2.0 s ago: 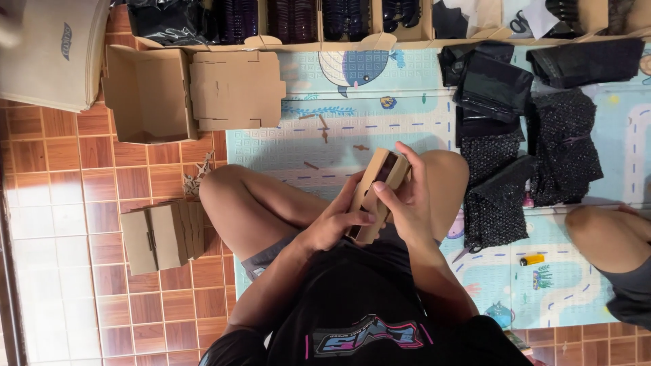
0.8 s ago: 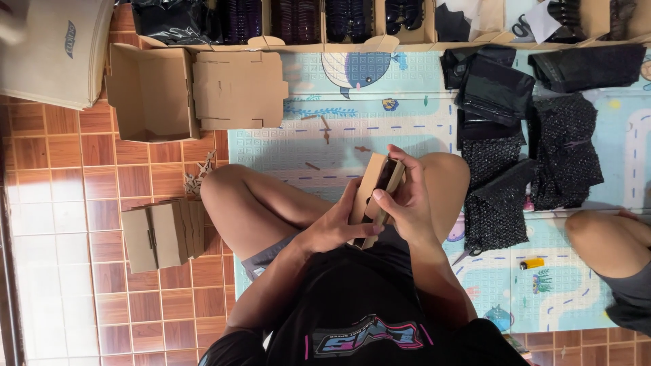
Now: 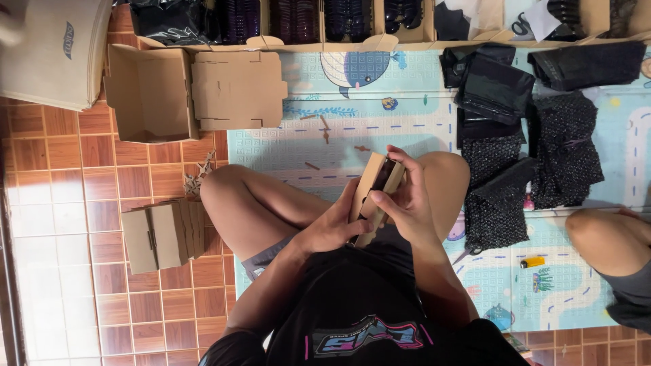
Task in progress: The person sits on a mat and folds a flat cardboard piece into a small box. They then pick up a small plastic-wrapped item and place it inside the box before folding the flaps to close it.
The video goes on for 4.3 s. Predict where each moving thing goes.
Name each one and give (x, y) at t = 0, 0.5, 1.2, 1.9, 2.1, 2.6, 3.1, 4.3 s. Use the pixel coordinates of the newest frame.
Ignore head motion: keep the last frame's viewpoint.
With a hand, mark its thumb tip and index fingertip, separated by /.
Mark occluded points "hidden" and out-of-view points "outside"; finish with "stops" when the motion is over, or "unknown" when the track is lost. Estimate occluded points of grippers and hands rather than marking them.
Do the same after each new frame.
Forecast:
small brown cardboard box: (375, 198) (356, 230) (346, 184) (354, 193) (353, 194) (355, 195) (352, 199) (344, 196)
left hand: (377, 226)/(379, 179) (345, 234)/(376, 204) (363, 197)/(343, 153) (375, 208)/(346, 160) (377, 211)/(347, 163) (376, 210)/(339, 157) (366, 210)/(347, 170) (368, 205)/(339, 163)
right hand: (375, 192)/(393, 155) (369, 226)/(358, 207) (373, 195)/(374, 182) (373, 198)/(373, 182) (371, 203)/(372, 183) (371, 204)/(371, 186) (369, 205)/(370, 192) (368, 212)/(366, 183)

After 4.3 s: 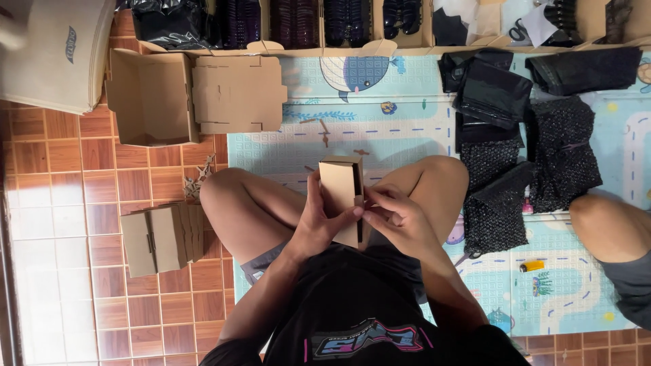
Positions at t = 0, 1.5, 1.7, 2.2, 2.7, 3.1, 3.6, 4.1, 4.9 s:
small brown cardboard box: (343, 199) (342, 196) (344, 178) (362, 195) (374, 199) (379, 209) (378, 217) (381, 219) (384, 218)
left hand: (366, 209)/(338, 167) (303, 160)/(359, 174) (352, 196)/(349, 164) (363, 215)/(353, 165) (357, 199)/(357, 174) (364, 217)/(366, 200) (364, 227)/(362, 237) (369, 232)/(349, 247) (379, 245)/(371, 211)
right hand: (367, 215)/(364, 186) (353, 219)/(363, 184) (359, 199)/(371, 170) (373, 202)/(392, 159) (378, 192)/(387, 170) (375, 201)/(383, 184) (375, 211)/(379, 188) (375, 215)/(379, 194) (382, 215)/(383, 193)

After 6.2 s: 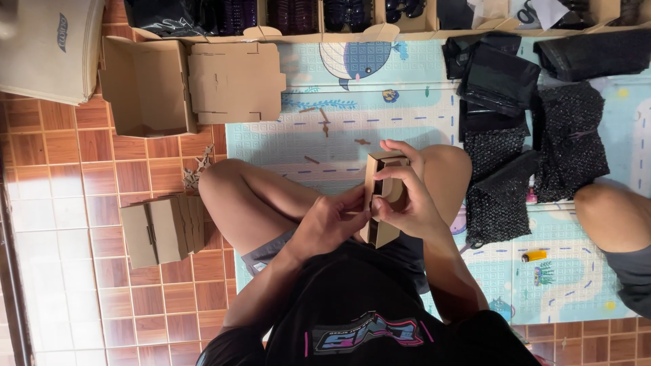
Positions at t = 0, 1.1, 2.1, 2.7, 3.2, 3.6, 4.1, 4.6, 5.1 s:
small brown cardboard box: (384, 198) (372, 210) (341, 188) (334, 186) (334, 186) (329, 188) (371, 182) (374, 182) (373, 211)
left hand: (375, 217)/(372, 189) (371, 217)/(368, 188) (360, 194)/(317, 139) (357, 192)/(336, 165) (341, 185)/(334, 164) (346, 185)/(333, 166) (344, 191)/(335, 162) (345, 191)/(341, 167) (370, 206)/(365, 156)
right hand: (373, 197)/(377, 178) (371, 214)/(371, 194) (360, 198)/(363, 174) (352, 199)/(351, 173) (354, 195)/(362, 177) (358, 191)/(358, 181) (383, 188)/(404, 154) (394, 164)/(399, 159) (382, 165)/(375, 168)

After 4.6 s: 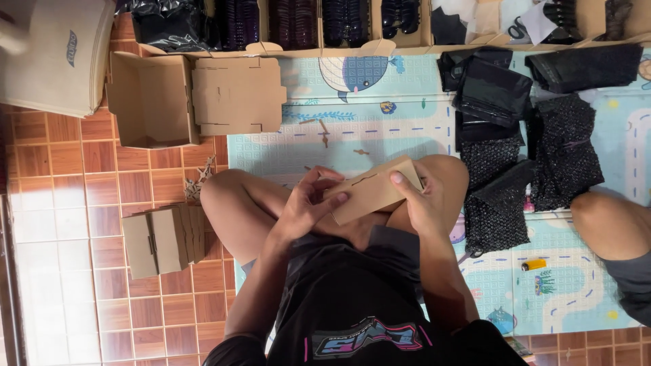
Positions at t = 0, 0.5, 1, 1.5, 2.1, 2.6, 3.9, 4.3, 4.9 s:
small brown cardboard box: (372, 190) (372, 218) (338, 172) (351, 175) (351, 202) (372, 219) (350, 169) (366, 112) (350, 107)
small cardboard scraps: (323, 134) (323, 134) (323, 134) (323, 134) (323, 134) (323, 134) (323, 134) (323, 134) (322, 151)
left hand: (344, 198)/(341, 176) (368, 213)/(364, 165) (320, 166)/(294, 166) (321, 172)/(322, 160) (326, 186)/(330, 173) (342, 194)/(344, 198) (327, 162)/(319, 152) (316, 127)/(322, 112) (316, 174)/(316, 149)
right hand: (391, 173)/(397, 168) (380, 173)/(373, 177) (377, 188)/(387, 157) (382, 184)/(397, 157) (368, 234)/(387, 190) (424, 173)/(395, 200) (381, 171)/(383, 157) (387, 119)/(398, 118) (367, 118)/(379, 117)

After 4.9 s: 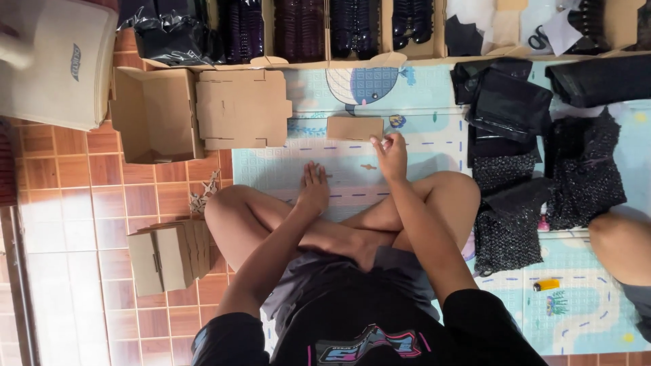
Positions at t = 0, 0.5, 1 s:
small cardboard scraps: (325, 176) (323, 192) (321, 207)
left hand: (320, 195)/(320, 169) (326, 199)/(324, 193) (321, 152)/(314, 133)
right hand: (373, 140)/(386, 139) (341, 198)/(343, 189) (374, 159)/(385, 154)

